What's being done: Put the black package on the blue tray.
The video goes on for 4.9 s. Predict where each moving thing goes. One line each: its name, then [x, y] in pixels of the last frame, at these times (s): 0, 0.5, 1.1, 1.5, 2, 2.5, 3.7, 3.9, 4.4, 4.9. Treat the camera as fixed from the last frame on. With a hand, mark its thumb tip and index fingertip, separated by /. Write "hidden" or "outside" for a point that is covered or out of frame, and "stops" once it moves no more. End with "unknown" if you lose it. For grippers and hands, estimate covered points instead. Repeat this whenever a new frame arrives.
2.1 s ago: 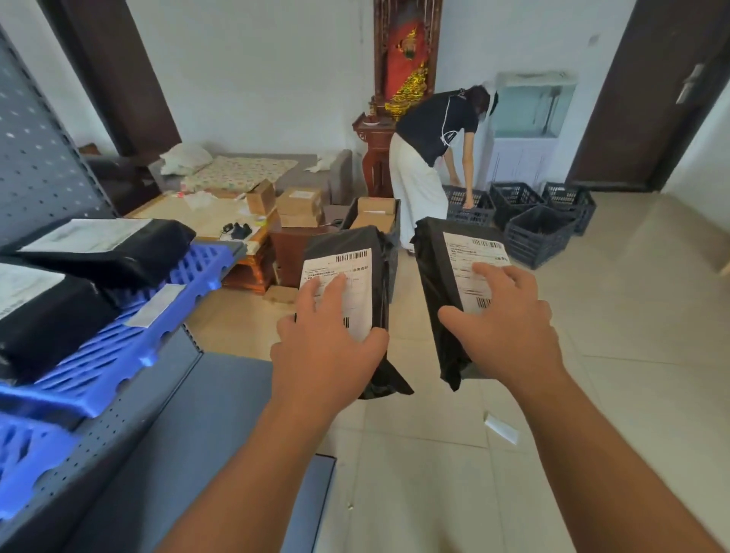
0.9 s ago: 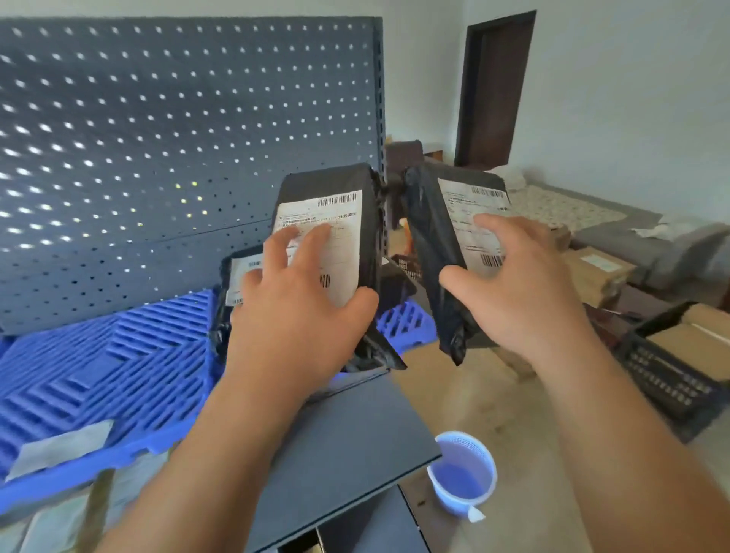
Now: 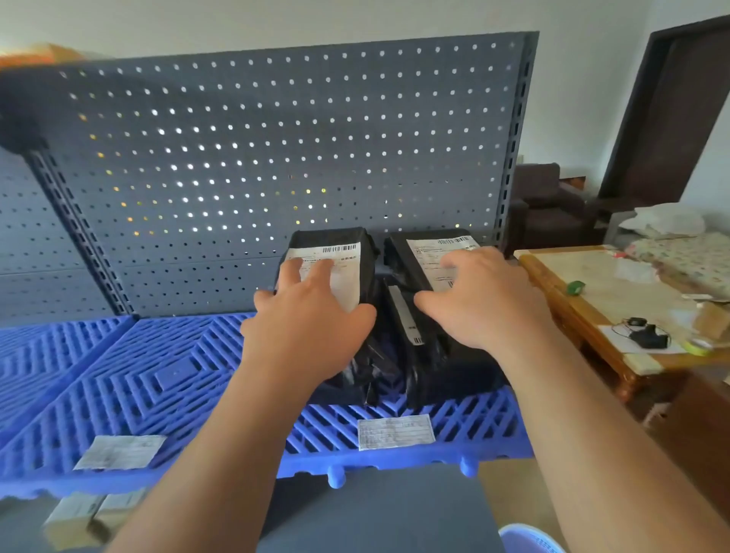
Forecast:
black package with white label: [328, 296] [346, 301] [337, 306] stops
left hand: [361, 306]/[330, 258] [373, 288]/[337, 255] [376, 308]/[336, 266] [281, 349]/[237, 303] outside unknown
right hand: [415, 289]/[445, 262] [412, 273]/[431, 254] [407, 293]/[416, 265] [312, 333]/[319, 291] outside unknown

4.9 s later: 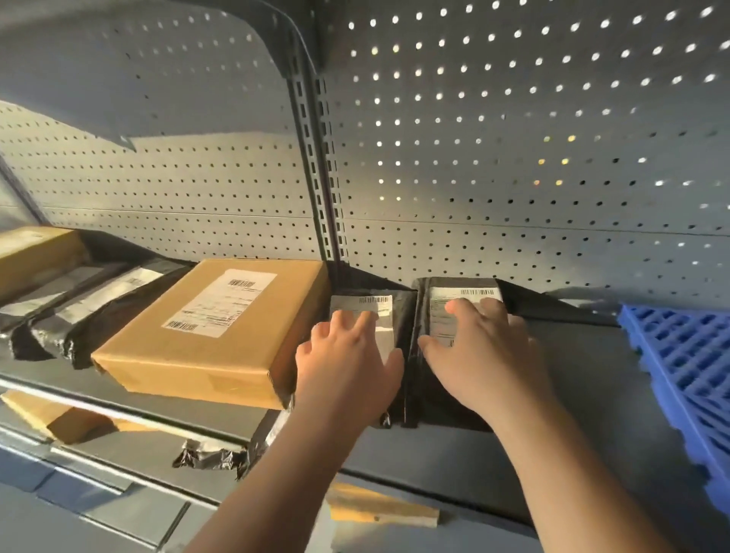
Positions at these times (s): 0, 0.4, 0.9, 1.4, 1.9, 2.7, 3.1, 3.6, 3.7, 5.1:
black package with white label: [367, 348] [364, 345] [376, 342] [375, 351] [395, 360] hidden hidden hidden hidden hidden
black package with white label: [460, 342] [457, 348] [477, 354] [480, 378] [537, 434] hidden hidden hidden hidden hidden
left hand: [400, 343]/[375, 309] [413, 352]/[387, 310] [418, 363]/[403, 311] [405, 375]/[410, 320] [443, 393]/[450, 304] unknown
right hand: [420, 331]/[449, 304] [413, 331]/[451, 300] [434, 348]/[469, 303] [432, 366]/[477, 321] [472, 405]/[557, 351] unknown

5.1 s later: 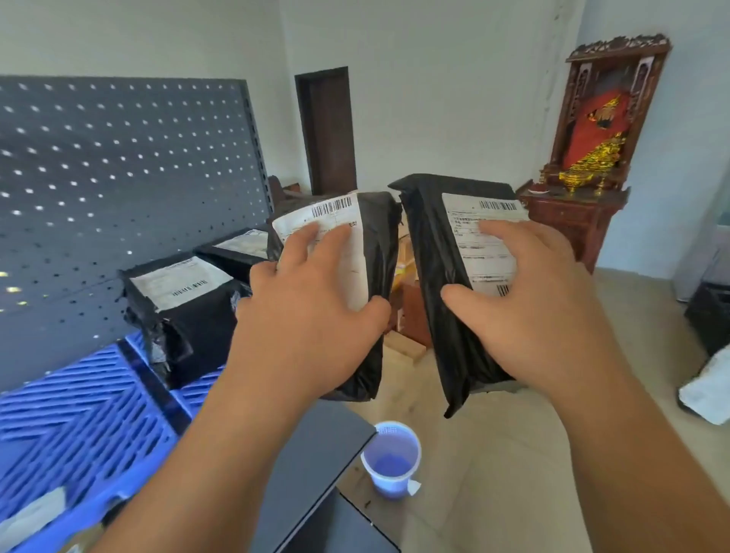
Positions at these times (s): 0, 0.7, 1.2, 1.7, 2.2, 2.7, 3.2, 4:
black package with white label: [336, 291] [170, 235] [170, 237] [188, 253] [188, 260] [188, 260] [188, 260] hidden
black package with white label: [470, 283] [292, 201] [268, 199] [266, 213] [272, 220] [272, 220] hidden hidden
left hand: [384, 296]/[348, 218] [206, 234]/[159, 187] [199, 235]/[157, 212] [214, 233]/[158, 218] [205, 209]/[155, 199] [208, 222]/[150, 210] outside unknown
right hand: [446, 285]/[479, 217] [280, 203]/[285, 157] [247, 204]/[242, 171] [227, 219]/[230, 194] [225, 174]/[221, 164] [216, 194]/[206, 184] outside unknown

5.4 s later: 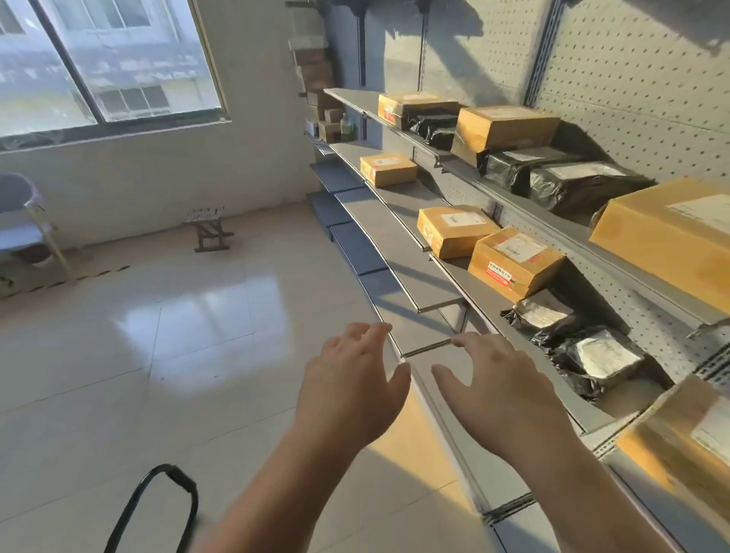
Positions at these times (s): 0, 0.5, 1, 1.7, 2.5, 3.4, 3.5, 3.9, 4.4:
small black package with white label: [542, 316] [542, 316] [542, 316] [542, 316] [548, 315] [539, 327] [537, 330] [524, 333] [520, 330]
black package with white label: [601, 359] [601, 359] [601, 359] [601, 359] [586, 361] [570, 377] [563, 379] [540, 390] [508, 397]
left hand: [406, 356]/[389, 316] [448, 269]/[442, 248] [487, 266]/[489, 252] [526, 301]/[533, 295] [559, 330]/[566, 310] [542, 349]/[565, 327] [534, 351]/[560, 331] [520, 349]/[550, 337] [503, 342]/[541, 341]
right hand: [437, 361]/[452, 335] [458, 254]/[470, 249] [498, 254]/[512, 258] [551, 316]/[572, 330] [572, 334]/[599, 347] [546, 352]/[590, 360] [541, 354]/[584, 364] [529, 356]/[569, 377] [509, 352]/[545, 387]

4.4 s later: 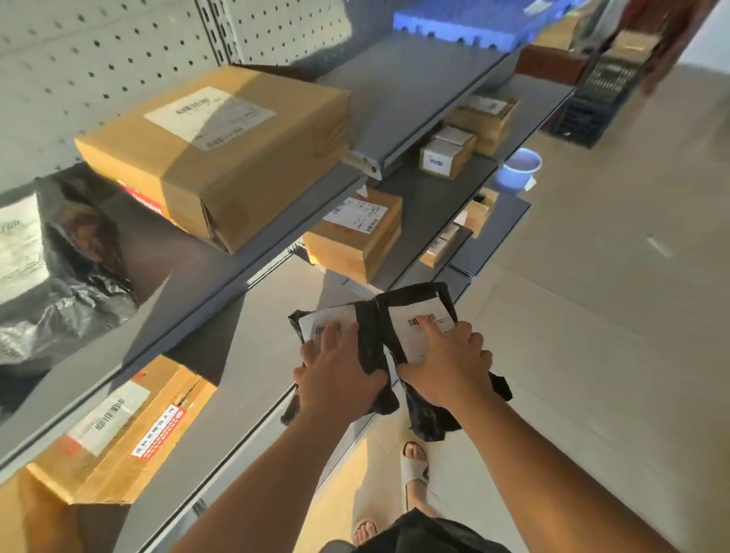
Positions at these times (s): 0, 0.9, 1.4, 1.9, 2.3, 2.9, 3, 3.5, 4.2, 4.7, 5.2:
small black package with white label: [342, 353] [692, 221] [722, 135] outside outside outside outside outside outside outside outside
black package with white label: [431, 353] outside outside outside outside outside outside outside outside outside outside
left hand: [380, 368]/[357, 326] outside/[715, 184] outside outside outside outside outside outside outside outside outside
right hand: [394, 357]/[422, 314] outside outside outside outside outside outside outside outside outside outside

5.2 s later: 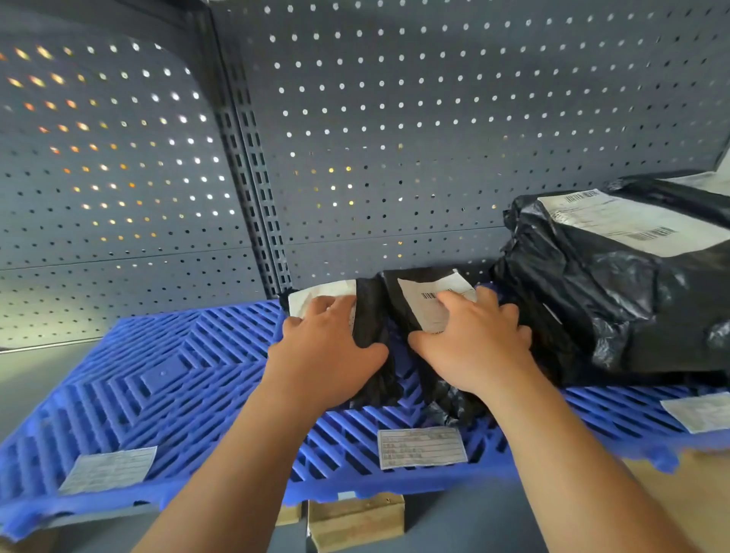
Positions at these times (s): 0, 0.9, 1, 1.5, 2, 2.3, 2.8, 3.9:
left hand: [382, 342]/[357, 295] [396, 339]/[361, 302] [396, 341]/[359, 303] [316, 403]/[284, 358] outside unknown
right hand: [411, 332]/[434, 306] [410, 346]/[422, 297] [411, 351]/[420, 298] [353, 404]/[360, 339] outside unknown

